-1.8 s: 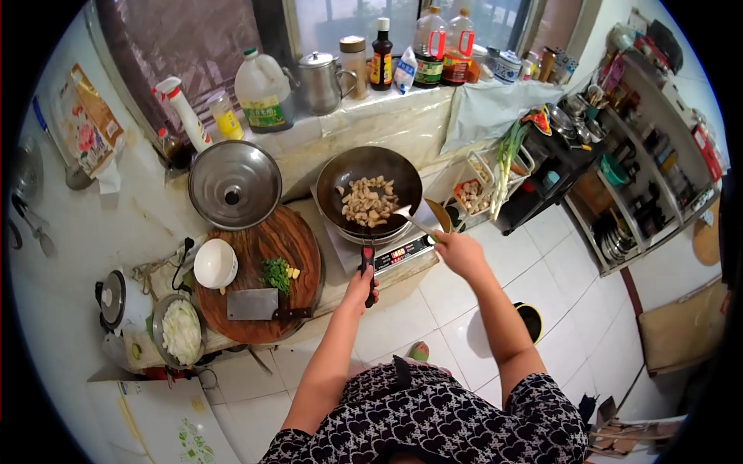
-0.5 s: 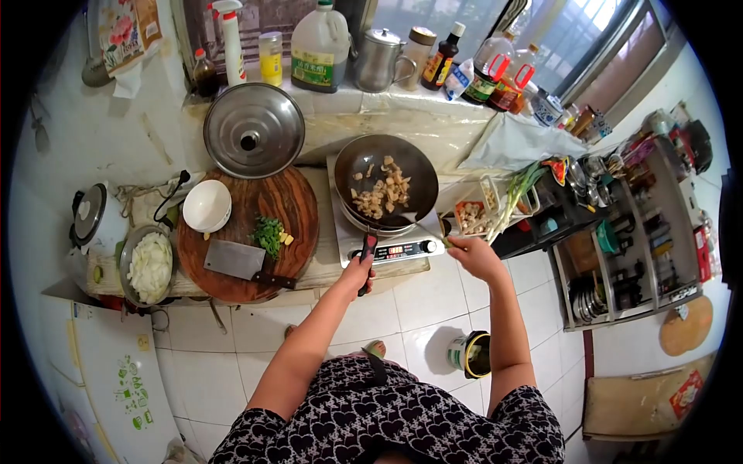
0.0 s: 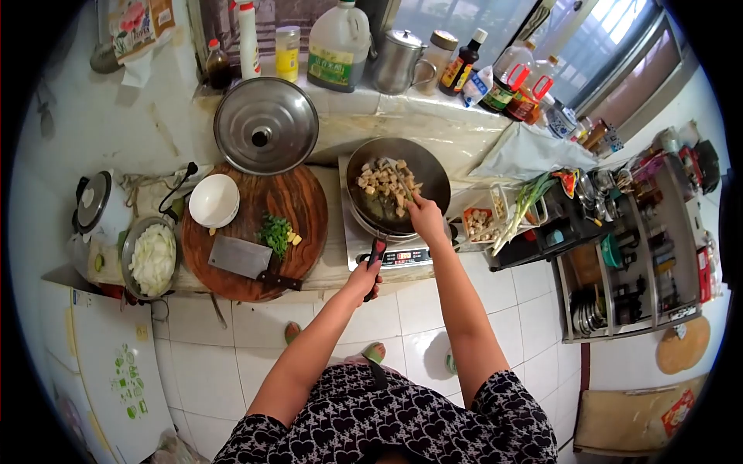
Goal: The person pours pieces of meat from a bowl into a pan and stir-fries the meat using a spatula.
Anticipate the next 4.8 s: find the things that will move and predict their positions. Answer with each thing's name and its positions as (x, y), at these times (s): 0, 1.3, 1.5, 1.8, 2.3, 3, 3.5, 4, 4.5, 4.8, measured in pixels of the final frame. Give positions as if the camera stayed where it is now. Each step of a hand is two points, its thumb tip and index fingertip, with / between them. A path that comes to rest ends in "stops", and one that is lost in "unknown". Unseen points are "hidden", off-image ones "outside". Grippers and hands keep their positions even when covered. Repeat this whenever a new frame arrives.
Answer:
metal spatula with green handle: (407, 196) (420, 200) (428, 212) (427, 225) (422, 224) (433, 207) (418, 230) stops
pieces of meat: (389, 183) (391, 190) (392, 195) (391, 198) (391, 200) (399, 204) stops
right hand: (410, 203)/(415, 194) (426, 219)/(430, 211) (440, 235)/(445, 227) (432, 244)/(437, 236) (430, 253)/(434, 241) (436, 231)/(440, 222) (420, 260)/(424, 248) stops

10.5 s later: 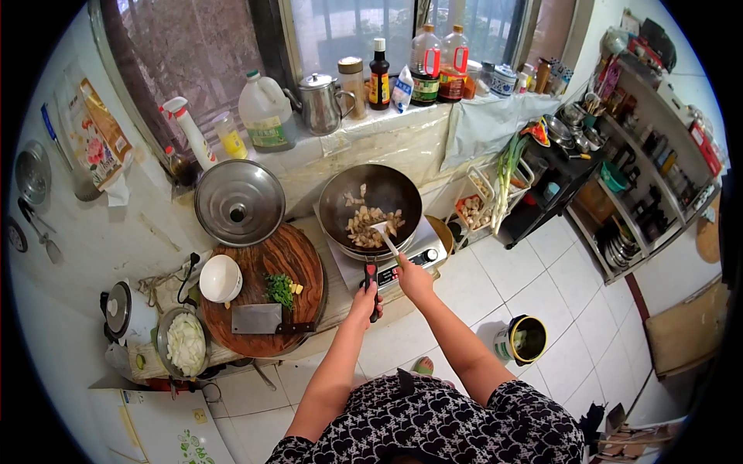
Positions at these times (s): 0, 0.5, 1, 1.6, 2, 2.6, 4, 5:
metal spatula with green handle: (390, 244) (390, 243) (391, 244) (391, 238) (382, 230) (372, 221) (397, 240) (395, 223)
right hand: (399, 270)/(402, 255) (400, 270)/(402, 256) (398, 270)/(402, 256) (400, 257)/(401, 246) (394, 251)/(396, 241) (380, 234)/(383, 223) (416, 251)/(414, 244) (405, 240)/(404, 231)

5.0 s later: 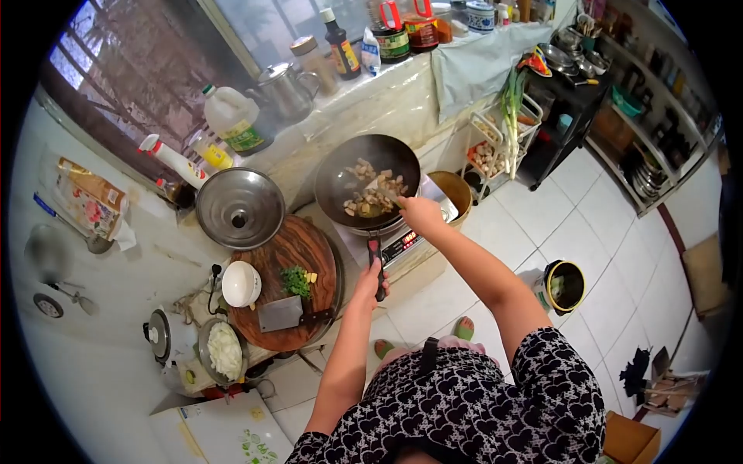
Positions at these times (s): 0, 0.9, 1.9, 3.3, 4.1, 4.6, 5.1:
metal spatula with green handle: (387, 194) (379, 188) (406, 203) (373, 202) (363, 218) (383, 221) (387, 220)
pieces of meat: (374, 191) (367, 202) (357, 204) stops
right hand: (401, 210)/(399, 200) (388, 203)/(390, 193) (425, 219)/(426, 210) (392, 220)/(393, 210) (388, 233)/(384, 221) (407, 235)/(404, 227) (409, 236)/(406, 226)

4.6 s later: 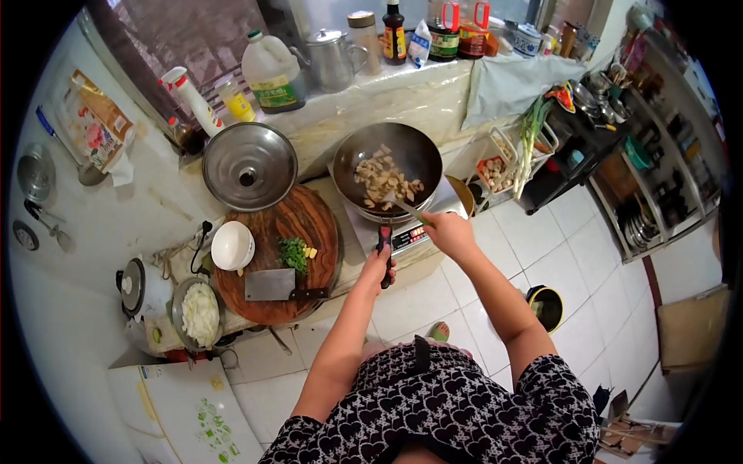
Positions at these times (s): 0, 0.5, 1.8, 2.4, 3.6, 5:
metal spatula with green handle: (409, 209) (412, 209) (426, 190) (428, 178) (411, 160) (419, 175)
right hand: (430, 227)/(427, 218) (431, 229)/(429, 219) (443, 212)/(443, 200) (446, 198)/(437, 186) (425, 183)/(425, 174) (435, 194)/(436, 183)

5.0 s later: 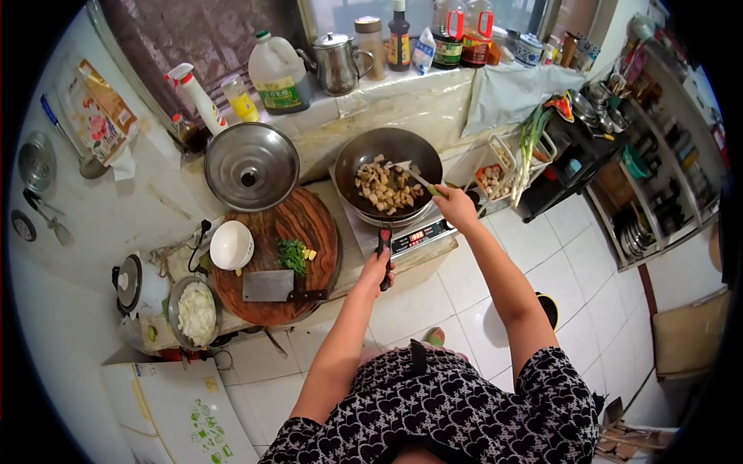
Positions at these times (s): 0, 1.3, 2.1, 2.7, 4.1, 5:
metal spatula with green handle: (420, 180) (433, 192) (424, 192) (408, 199) (410, 200) (406, 205)
pieces of meat: (385, 187) (385, 186) (386, 187) (386, 187) (374, 188) (366, 192)
right hand: (436, 199)/(437, 188) (452, 209)/(453, 202) (433, 208)/(433, 201) (422, 219)/(422, 209) (429, 215)/(431, 206) (425, 224)/(426, 211)

